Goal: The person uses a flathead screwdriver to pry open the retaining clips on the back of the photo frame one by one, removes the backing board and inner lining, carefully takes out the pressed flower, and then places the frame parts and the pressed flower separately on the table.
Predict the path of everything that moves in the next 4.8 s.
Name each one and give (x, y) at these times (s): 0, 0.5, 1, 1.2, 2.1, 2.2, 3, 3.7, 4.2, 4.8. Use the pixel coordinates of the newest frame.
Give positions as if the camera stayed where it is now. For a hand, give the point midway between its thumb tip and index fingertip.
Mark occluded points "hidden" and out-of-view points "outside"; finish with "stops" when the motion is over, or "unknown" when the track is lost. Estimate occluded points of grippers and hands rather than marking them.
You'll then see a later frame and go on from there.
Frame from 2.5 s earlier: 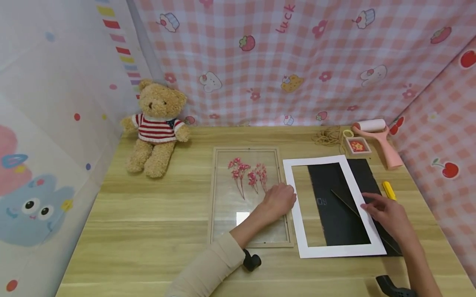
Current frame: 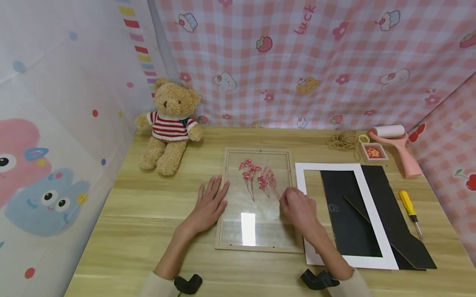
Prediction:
medium pink pressed flower sprig: (271, 181) (290, 163) (320, 140) stops
small pink pressed flower sprig: (263, 184) (263, 184) (263, 184) (263, 184) (263, 184) (263, 184) (261, 183) (301, 152) (314, 144) (314, 143)
right hand: (282, 196) (300, 178) (326, 160) (325, 157) (281, 179) (271, 189) (266, 193) (300, 164) (316, 153) (286, 161)

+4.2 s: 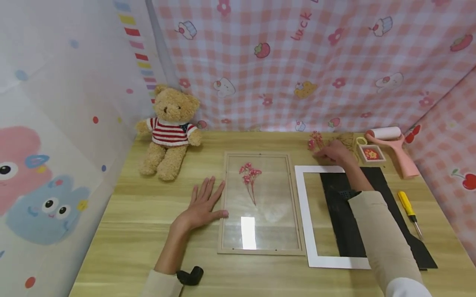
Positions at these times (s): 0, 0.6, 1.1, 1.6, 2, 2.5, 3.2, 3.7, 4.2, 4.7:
large pink pressed flower sprig: (249, 177) (249, 177) (249, 177) (242, 178) (242, 175) (290, 139) (299, 137) (299, 141) stops
right hand: (314, 155) (285, 164) (251, 197) (250, 198) (254, 194) (292, 161) (303, 152) (297, 157) (284, 180) (286, 189)

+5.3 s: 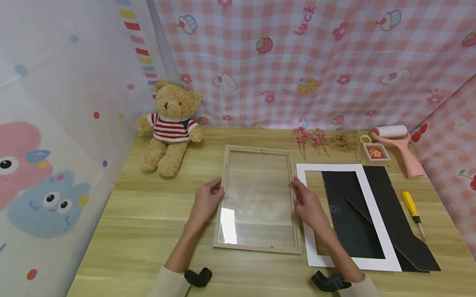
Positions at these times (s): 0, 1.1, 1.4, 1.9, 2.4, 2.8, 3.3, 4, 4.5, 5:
clear plastic pane: (257, 197) (260, 199) (260, 199) (261, 199) (260, 197) (258, 194) (255, 184) (231, 193) (188, 207) (166, 224)
left hand: (222, 183) (224, 184) (224, 188) (225, 190) (226, 189) (223, 189) (218, 186) (192, 195) (155, 209) (129, 218)
right hand: (290, 189) (292, 189) (292, 188) (292, 189) (289, 190) (287, 187) (287, 185) (264, 196) (231, 209) (204, 220)

